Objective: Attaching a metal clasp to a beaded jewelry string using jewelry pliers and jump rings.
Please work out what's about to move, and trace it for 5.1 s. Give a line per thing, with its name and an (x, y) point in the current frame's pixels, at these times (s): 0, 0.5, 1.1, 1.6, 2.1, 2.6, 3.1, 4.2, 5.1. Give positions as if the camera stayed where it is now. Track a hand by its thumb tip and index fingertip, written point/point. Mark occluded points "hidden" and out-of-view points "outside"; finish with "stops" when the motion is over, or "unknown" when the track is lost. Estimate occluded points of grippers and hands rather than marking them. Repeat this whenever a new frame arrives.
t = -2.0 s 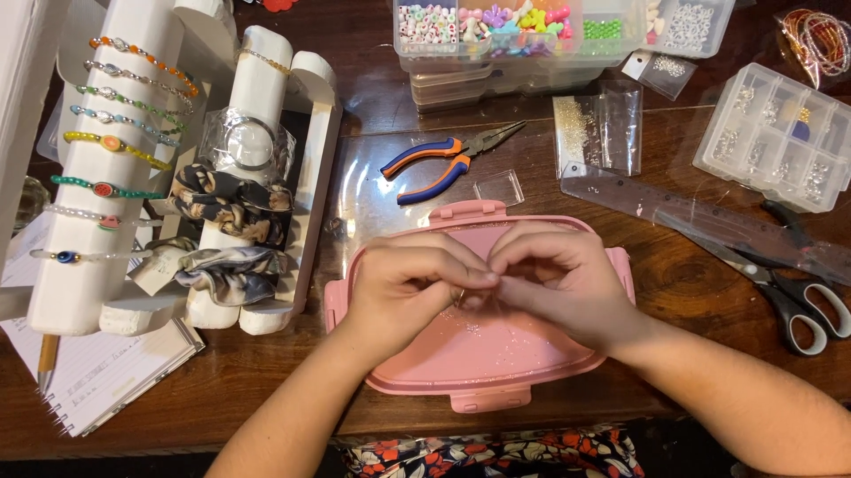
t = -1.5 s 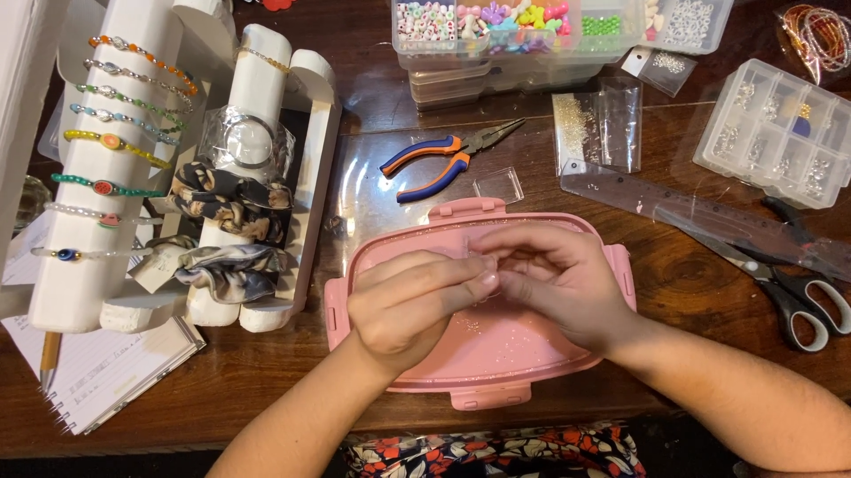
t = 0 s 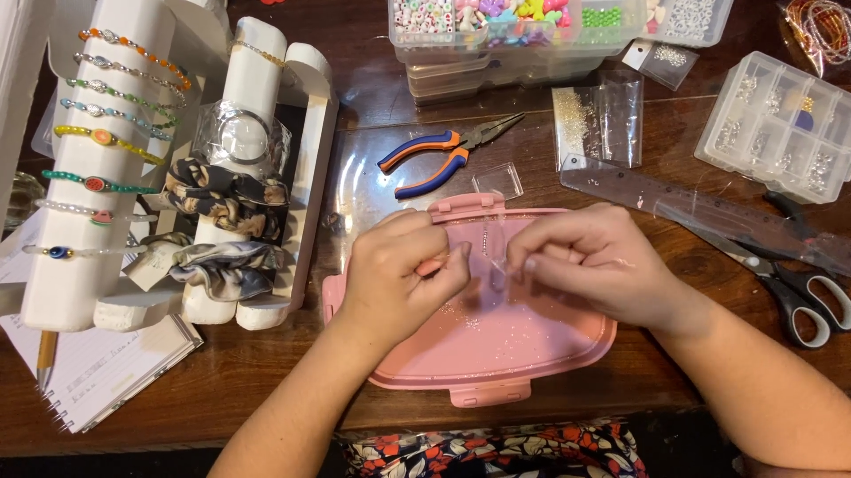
clear beaded string: (487, 248) (488, 248) (483, 257) (470, 261) (477, 255) (470, 241) (474, 259) (476, 267) (473, 237)
left hand: (466, 242)/(419, 277) (463, 233)/(419, 277) (464, 236)/(418, 280) (448, 214)/(466, 245) (455, 218)/(458, 237) (466, 226)/(458, 214) (459, 245)/(457, 247) (464, 254)/(432, 286) (456, 243)/(432, 272)
right hand: (520, 264)/(509, 276) (513, 317)/(504, 331) (512, 333)/(505, 349) (519, 231)/(509, 234) (517, 232)/(505, 231) (514, 221)/(505, 231) (502, 248)/(493, 243) (495, 267)/(476, 280) (490, 291)/(484, 309)

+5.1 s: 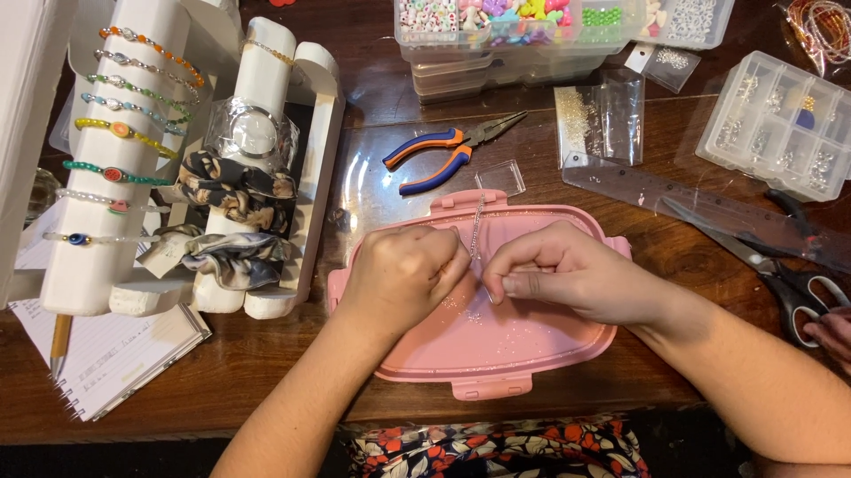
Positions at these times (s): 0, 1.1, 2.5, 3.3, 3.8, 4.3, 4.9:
clear beaded string: (477, 232) (492, 266) (468, 263) (465, 276) (469, 270) (476, 275) (469, 270)
black-handled round-nose pliers: (803, 231) (803, 231) (803, 231) (778, 253) (831, 295) outside (693, 280)
clear plastic ruler: (706, 211) (706, 211) (706, 211) (706, 211) (697, 238) (694, 224) (685, 225)
left hand: (460, 238)/(437, 267) (518, 279)/(469, 237) (468, 243)/(478, 230) (469, 256)/(482, 240) (465, 251)/(490, 239) stops
right hand: (494, 285)/(488, 303) (486, 251)/(468, 251) outside/(850, 107) (766, 267)/(768, 239) outside outside (673, 321)/(704, 247)

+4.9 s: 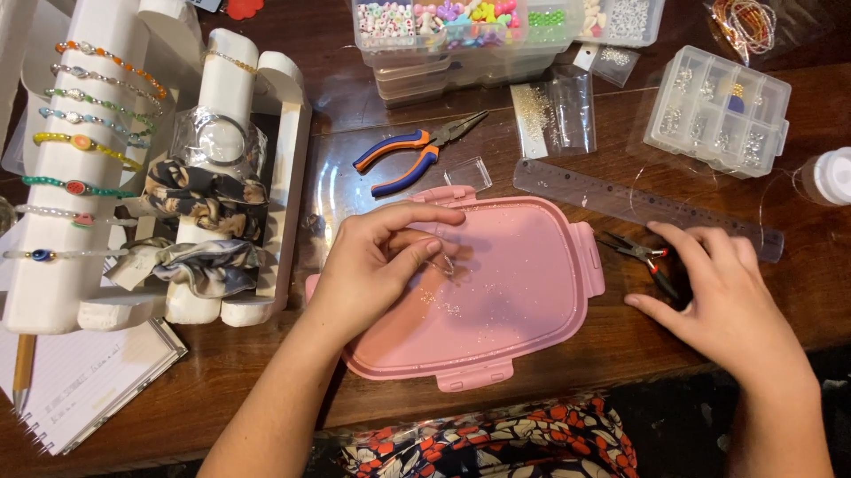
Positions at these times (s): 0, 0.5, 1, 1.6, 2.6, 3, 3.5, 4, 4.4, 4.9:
clear beaded string: (443, 262) (457, 274) (445, 279) (464, 295) (446, 275) (452, 271) (454, 276) (470, 297) (474, 309) (476, 312)
black-handled round-nose pliers: (652, 258) (732, 238) (509, 235) (500, 248) (512, 242) (557, 201) (516, 241) (505, 265) (490, 274) (488, 276)
left hand: (434, 242)/(461, 224) (453, 258)/(461, 230) (442, 276)/(451, 214) (459, 278)/(476, 225) (446, 264)/(453, 206) (452, 267)/(461, 215) (453, 273)/(463, 218) (476, 291)/(495, 238) (487, 294)/(505, 242) (487, 294)/(505, 244)
right hand: (638, 298)/(658, 227) (740, 258)/(701, 243) (527, 227)/(504, 254) (523, 243)/(498, 258) (521, 232)/(534, 256) (567, 204)/(546, 246) (516, 251)/(504, 257) (505, 276)/(484, 261) (495, 279)/(487, 297) (492, 278)/(508, 298)

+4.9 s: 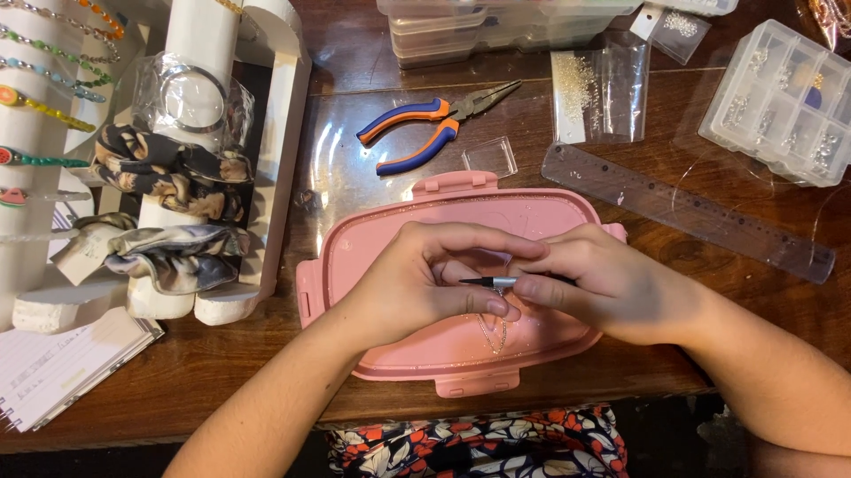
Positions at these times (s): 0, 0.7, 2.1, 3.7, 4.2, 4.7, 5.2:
clear beaded string: (495, 331) (492, 324) (493, 322) (489, 290) (469, 269) (459, 257) (484, 243)
black-handled round-nose pliers: (508, 281) (503, 280) (504, 280) hidden hidden hidden (574, 194)
left hand: (510, 311)/(537, 254) (510, 312)/(534, 254) (509, 307)/(537, 247) (493, 285)/(486, 241) (471, 268)/(465, 233) (487, 257)/(466, 225) (498, 221)/(491, 202)
right hand: (516, 289)/(529, 310) (508, 287)/(491, 288) (509, 283)/(515, 298) unknown

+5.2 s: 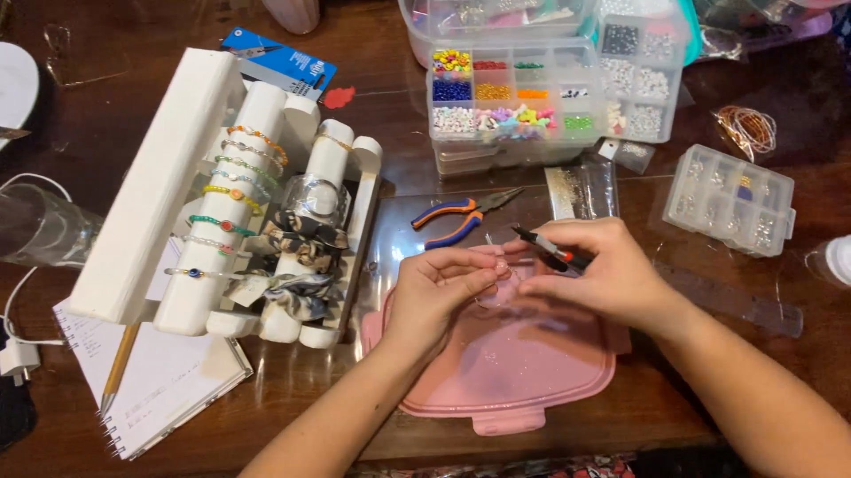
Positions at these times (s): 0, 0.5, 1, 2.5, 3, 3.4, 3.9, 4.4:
clear beaded string: (495, 288) (505, 294) (499, 304) (472, 285) (469, 281) (470, 270) (487, 282) (491, 284)
black-handled round-nose pliers: (552, 250) (557, 266) (542, 285) (525, 259) (531, 248) (565, 206) (531, 299) (509, 294)
left hand: (503, 271)/(498, 260) (509, 288)/(504, 267) (504, 295)/(504, 284) (479, 286)/(476, 280) (473, 279)/(471, 274) (469, 273)/(472, 270) (483, 287)/(488, 282) (483, 291)/(495, 286)
right hand: (520, 286)/(523, 260) (517, 277)/(521, 274) (510, 283)/(508, 285) (530, 261)/(524, 288) (531, 243)/(520, 262) (577, 213)/(546, 202) (527, 311)/(539, 267) (504, 320)/(526, 264)

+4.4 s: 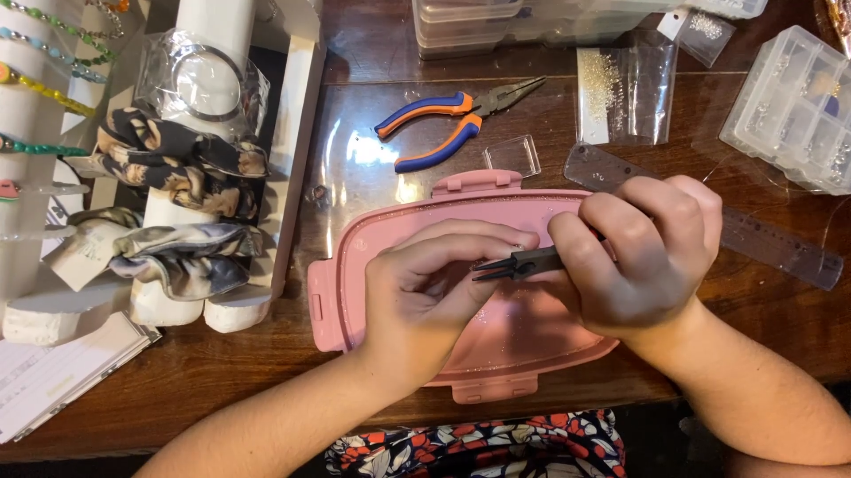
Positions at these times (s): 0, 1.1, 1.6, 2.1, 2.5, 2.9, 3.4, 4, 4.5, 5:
black-handled round-nose pliers: (535, 263) (533, 258) (532, 257) (558, 259) (552, 266) (538, 263) (540, 265) (539, 255) (536, 258) (547, 262)
right hand: (526, 304)/(563, 216) (528, 290)/(556, 217) (526, 302)/(561, 231) (551, 290)/(584, 223) (551, 302)/(571, 223) (528, 300)/(563, 222) (531, 307)/(569, 237) (524, 288)/(565, 231) (525, 300)/(571, 229) (540, 305)/(581, 237)

